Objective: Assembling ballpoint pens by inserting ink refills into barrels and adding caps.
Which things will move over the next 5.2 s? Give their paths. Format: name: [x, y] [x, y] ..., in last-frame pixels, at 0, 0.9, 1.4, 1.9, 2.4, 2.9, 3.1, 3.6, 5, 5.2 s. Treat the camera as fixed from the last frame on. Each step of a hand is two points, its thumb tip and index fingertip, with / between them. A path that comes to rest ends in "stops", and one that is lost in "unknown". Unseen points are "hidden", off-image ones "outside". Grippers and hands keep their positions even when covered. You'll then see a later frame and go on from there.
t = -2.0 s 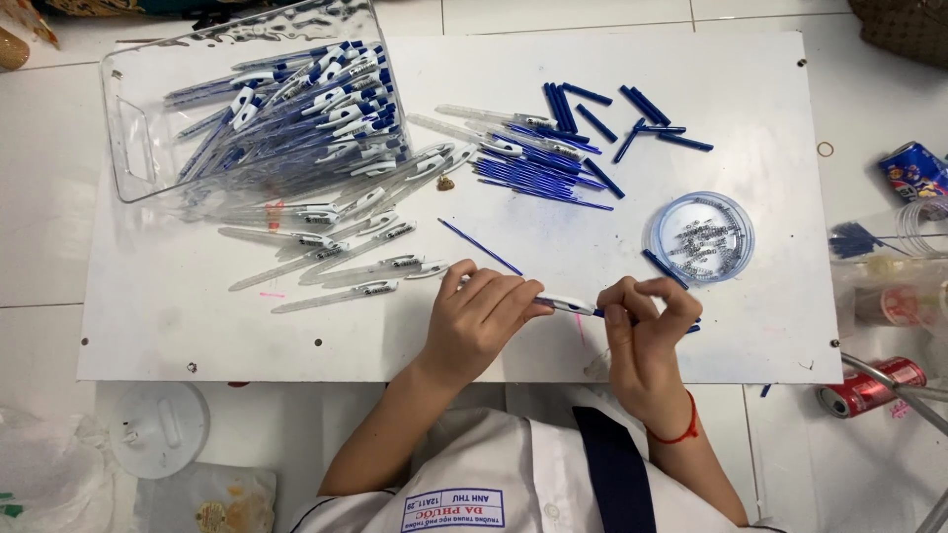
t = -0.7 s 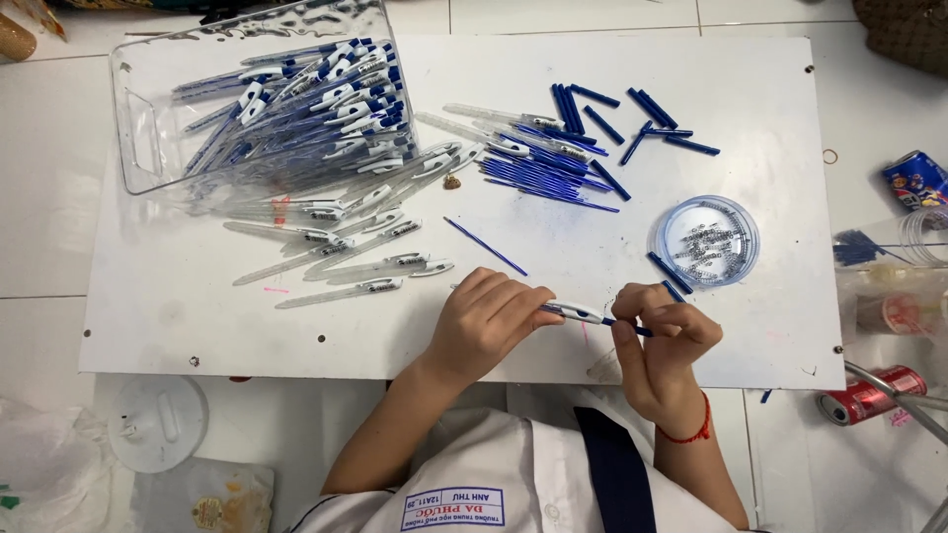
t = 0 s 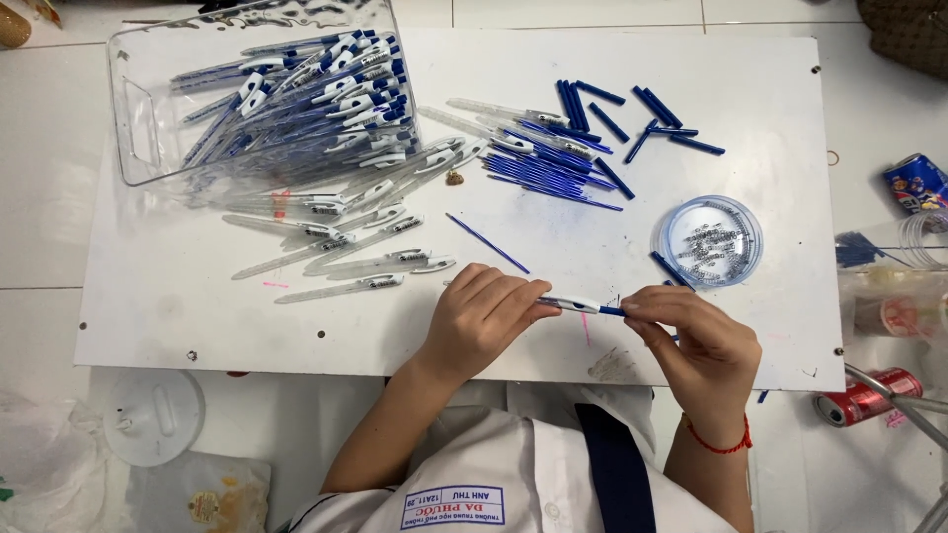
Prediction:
clear pen with white clip: [548, 301] [554, 309] [555, 308] [559, 314] [557, 308] [561, 309] [565, 311] [565, 313] [254, 60] hidden
left hand: [557, 302]/[552, 282] [566, 312]/[561, 295] [563, 313]/[560, 291] [567, 321]/[565, 294] [564, 315]/[557, 293] [568, 310]/[569, 287] [568, 315]/[576, 292] [573, 314]/[575, 290] [243, 78]/[243, 49] [279, 103]/[269, 61]
right hand: [626, 315]/[627, 311] [607, 306]/[609, 360] [607, 306]/[599, 333] [612, 320]/[602, 318] [613, 323]/[628, 322] [613, 312]/[613, 329] [620, 309]/[621, 340] [612, 321]/[624, 339] [703, 290]/[701, 287] [690, 290]/[692, 288]

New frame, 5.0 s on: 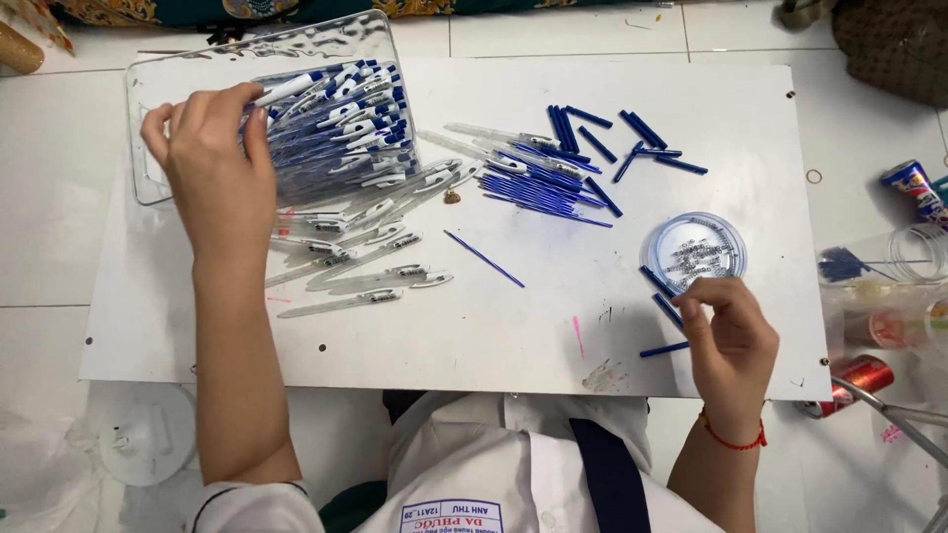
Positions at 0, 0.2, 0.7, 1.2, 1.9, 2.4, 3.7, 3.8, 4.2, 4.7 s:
clear pen barrel with white clip: [367, 256] [367, 256] [367, 256] [375, 261] [404, 267] [485, 312] [492, 322] stops
small metal spring: hidden hidden hidden hidden hidden [690, 258] [546, 310] [546, 312] [547, 313] hidden
left hand: [256, 113]/[258, 88] [287, 135]/[279, 98] [464, 293]/[473, 275] [405, 272]/[406, 239] [420, 276]/[428, 243] [504, 314]/[527, 283] [525, 322]/[542, 303] [525, 323]/[544, 304] [524, 322]/[548, 306] [520, 331]/[541, 305]
right hand: [681, 305]/[679, 302] [670, 305]/[671, 303] [659, 299]/[654, 295] [640, 302]/[634, 296] [686, 284]/[700, 245] [690, 285]/[697, 257] [568, 317]/[563, 302] [569, 318]/[564, 306] [565, 323]/[563, 317] [563, 336]/[559, 330]

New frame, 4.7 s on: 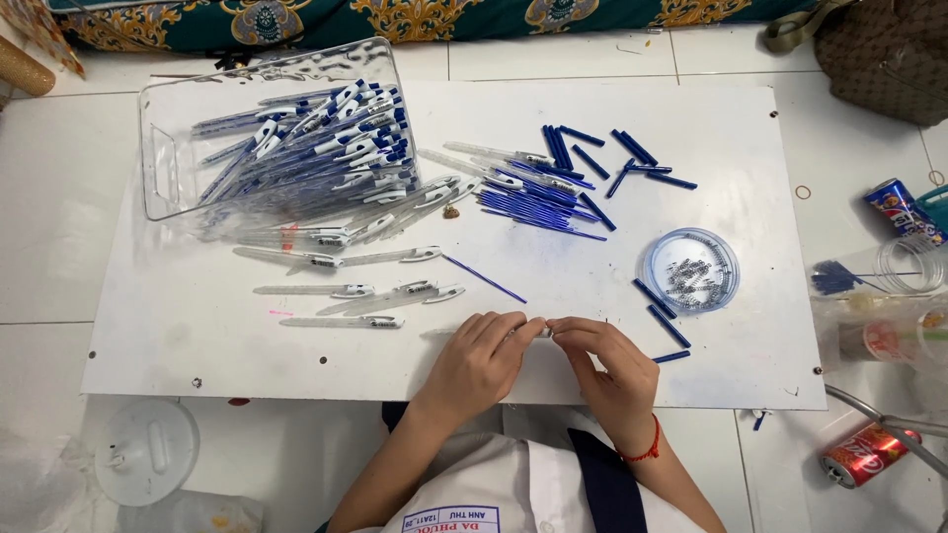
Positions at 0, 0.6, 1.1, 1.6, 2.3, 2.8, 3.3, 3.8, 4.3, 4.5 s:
clear pen barrel with white clip: [492, 332] [482, 321] stops
thin blue ink refill: [484, 278] [484, 279] [509, 284] [537, 285] [560, 305] [565, 310] stops
left hand: [518, 343]/[538, 317] [504, 334]/[516, 304] [492, 326]/[509, 305] [491, 322]/[508, 301] [489, 321]/[513, 290] [489, 329]/[514, 294] [488, 327]/[508, 291] [495, 331]/[523, 301] stops
right hand: [560, 347]/[557, 341] [522, 366]/[524, 305] [524, 339]/[507, 318] [571, 319]/[568, 305] [626, 320]/[605, 314] [622, 322]/[611, 312] [630, 325]/[622, 312] [627, 328]/[621, 313] [638, 325]/[630, 310] [627, 321]/[619, 306]

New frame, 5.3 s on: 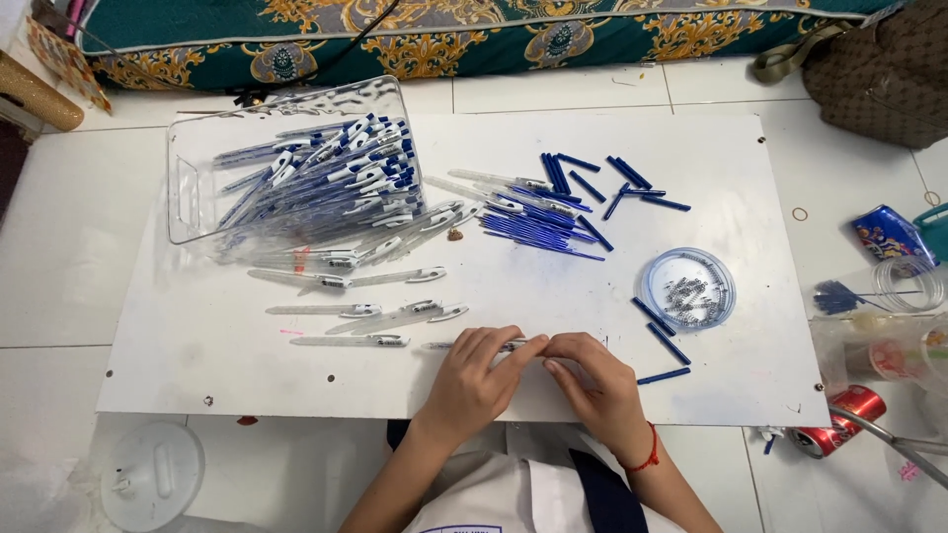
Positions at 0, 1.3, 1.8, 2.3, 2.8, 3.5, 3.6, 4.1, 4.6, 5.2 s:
clear pen barrel with white clip: [489, 345] [495, 339] [496, 303] [492, 272] [493, 269] [500, 282] [500, 281] [498, 261] [504, 252] [513, 274]
dark blue pen plunger cap: [653, 317] [555, 338] [567, 296] [550, 253] [563, 260] [576, 275] [575, 275] [566, 264] [571, 249] [569, 272]
left hand: [520, 363]/[542, 334] [513, 356]/[543, 321] [509, 317]/[544, 288] [518, 276]/[519, 250] [514, 276]/[513, 256] [519, 286]/[522, 269] [520, 288]/[524, 270] [517, 271]/[493, 259] [507, 262]/[502, 250] [516, 278]/[510, 269]
right hand: [547, 371]/[543, 353] [567, 364]/[548, 332] [573, 311]/[556, 289] [554, 259]/[539, 247] [565, 264]/[549, 248] [555, 281]/[544, 264] [553, 283]/[544, 259] [568, 270]/[556, 251] [590, 247]/[570, 244] [571, 270]/[555, 275]

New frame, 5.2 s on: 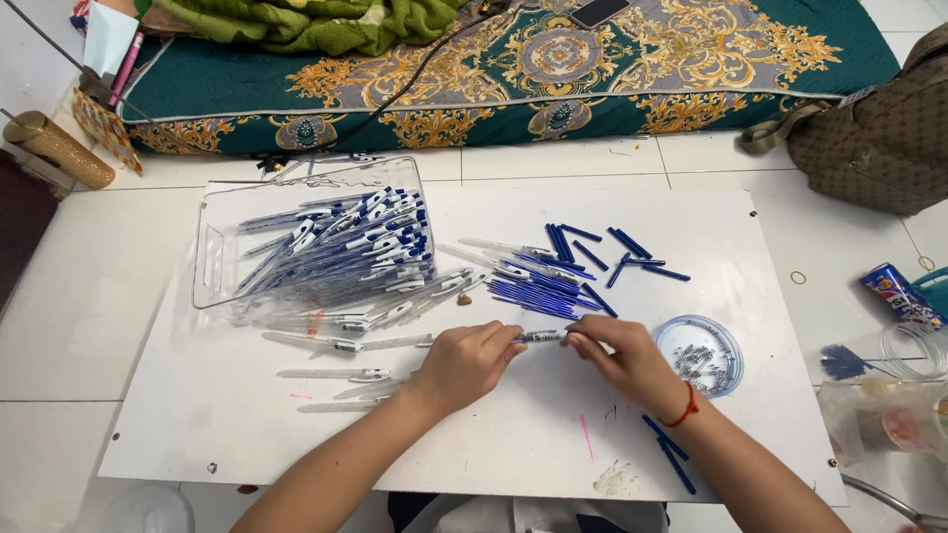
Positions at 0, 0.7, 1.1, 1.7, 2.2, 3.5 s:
right hand: [575, 334]/[560, 338] [578, 330]/[566, 340] [592, 316]/[581, 333] [571, 341]/[565, 354] [574, 337]/[574, 368] [575, 338]/[568, 353]

